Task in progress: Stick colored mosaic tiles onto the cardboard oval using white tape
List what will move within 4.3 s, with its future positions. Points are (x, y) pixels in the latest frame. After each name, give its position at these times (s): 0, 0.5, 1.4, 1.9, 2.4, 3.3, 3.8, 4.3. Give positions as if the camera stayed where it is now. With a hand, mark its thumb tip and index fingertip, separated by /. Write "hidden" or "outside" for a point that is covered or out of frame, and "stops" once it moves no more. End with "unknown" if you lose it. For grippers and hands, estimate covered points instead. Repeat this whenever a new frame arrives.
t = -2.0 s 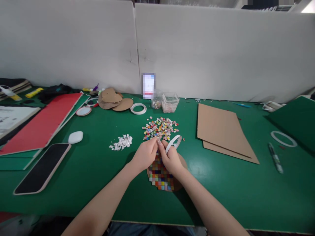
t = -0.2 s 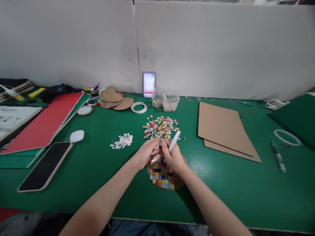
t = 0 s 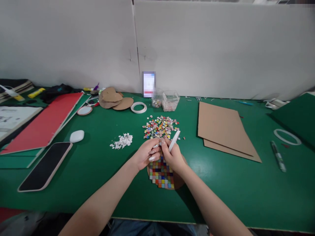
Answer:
white tape roll: (174, 142) (175, 142) (181, 139) (182, 138) (184, 138) (178, 138) stops
left hand: (162, 140)/(161, 146) (151, 129)/(151, 139) (143, 124)/(142, 135) (130, 126)/(126, 137) (126, 132)/(120, 138) (129, 134)/(128, 130) stops
right hand: (161, 142)/(159, 148) (164, 140)/(165, 149) (170, 135)/(171, 146) (171, 135)/(172, 145) (173, 134)/(173, 145) (168, 135)/(169, 146) stops

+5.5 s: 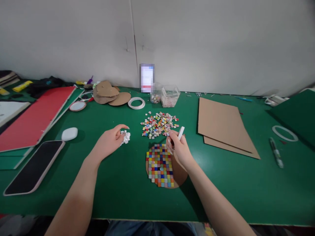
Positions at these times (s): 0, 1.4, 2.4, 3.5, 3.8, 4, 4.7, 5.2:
white tape roll: (180, 135) (160, 151) (155, 141) stops
left hand: (126, 134)/(129, 131) (152, 152)/(157, 138) (143, 136)/(145, 131) (141, 131)/(145, 137) (143, 132)/(146, 139) (144, 133)/(146, 139) (143, 133)/(145, 139) (146, 136)/(145, 141)
right hand: (169, 130)/(172, 142) (150, 154)/(155, 167) (160, 144)/(156, 148) (159, 146)/(154, 149) stops

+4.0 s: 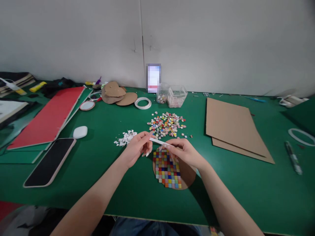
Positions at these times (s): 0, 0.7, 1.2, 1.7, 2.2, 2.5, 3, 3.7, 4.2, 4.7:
white tape roll: (160, 142) (160, 142) (161, 143) (161, 142) (160, 141) (159, 141) (157, 143) (178, 138) (170, 142) (175, 140)
small blue mosaic tile: hidden hidden hidden (152, 134) (154, 127) (153, 128) (150, 124) hidden hidden hidden
left hand: (152, 133)/(154, 139) (151, 132)/(153, 139) (154, 135)/(152, 141) (153, 137)/(151, 141) (151, 133)/(154, 129) (150, 132)/(155, 128) (150, 133)/(149, 126) (168, 132)/(167, 123) (176, 147)/(170, 130) (167, 144)/(163, 149)
right hand: (166, 146)/(161, 150) (166, 146)/(161, 150) (166, 147)/(162, 150) (165, 146)/(159, 147) (165, 145)/(160, 148) (164, 145)/(160, 149) (159, 147)/(157, 156) (184, 132)/(184, 147) (168, 143)/(165, 154) (175, 138)/(176, 153)

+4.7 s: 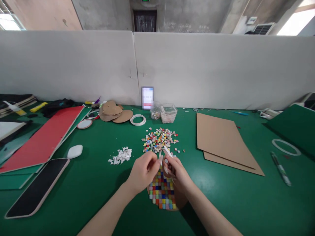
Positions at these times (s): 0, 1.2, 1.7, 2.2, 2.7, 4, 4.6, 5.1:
white tape roll: (166, 156) (167, 156) (165, 157) (165, 157) (165, 157) (165, 160) (166, 163) (168, 160)
left hand: (159, 160)/(156, 166) (161, 170)/(159, 173) (161, 174)/(159, 175) (160, 171)/(159, 175) (160, 172)/(160, 175) (144, 153)/(144, 157) (126, 152)/(124, 151) (125, 150)/(128, 151)
right hand: (166, 154)/(168, 169) (164, 156)/(168, 168) (162, 157)/(167, 169) (162, 157)/(169, 169) (162, 156)/(168, 169) (164, 157)/(167, 170) (163, 158)/(170, 171) (162, 159)/(166, 168)

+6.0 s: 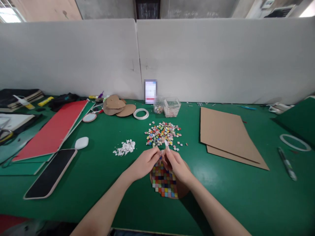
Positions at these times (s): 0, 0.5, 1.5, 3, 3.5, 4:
white tape roll: (167, 148) (170, 149) (172, 151) hidden hidden (276, 191)
small blue mosaic tile: (161, 152) (155, 154) hidden hidden hidden hidden
left hand: (161, 152)/(158, 160) (154, 151)/(150, 160) (151, 166)/(150, 171) (144, 140)/(142, 143) (154, 147)/(153, 141) (153, 147)/(153, 143)

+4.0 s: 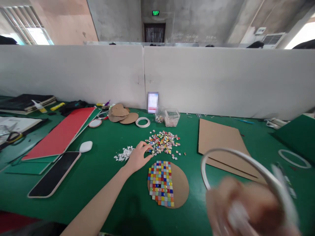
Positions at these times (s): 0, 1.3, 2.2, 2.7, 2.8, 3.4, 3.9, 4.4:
white tape roll: (249, 190) (181, 151) (162, 155) (168, 152) (170, 151) (170, 152) (168, 153) (167, 154)
small pale mosaic tile: hidden hidden (153, 152) (161, 149) (163, 148) (162, 150) (161, 150) (160, 152)
left hand: (152, 154)/(152, 151) (154, 156)/(151, 156) (154, 155)/(153, 162) (160, 151)/(158, 158) (162, 150)/(160, 157) (161, 152)/(163, 158) (160, 153)/(162, 159) (159, 153)/(161, 160)
right hand: (206, 201)/(204, 192) (171, 150)/(171, 147) (156, 156)/(157, 164) (163, 150)/(163, 158) (165, 149)/(166, 158) (164, 152)/(160, 155) (162, 155)/(159, 158) (161, 156)/(160, 161)

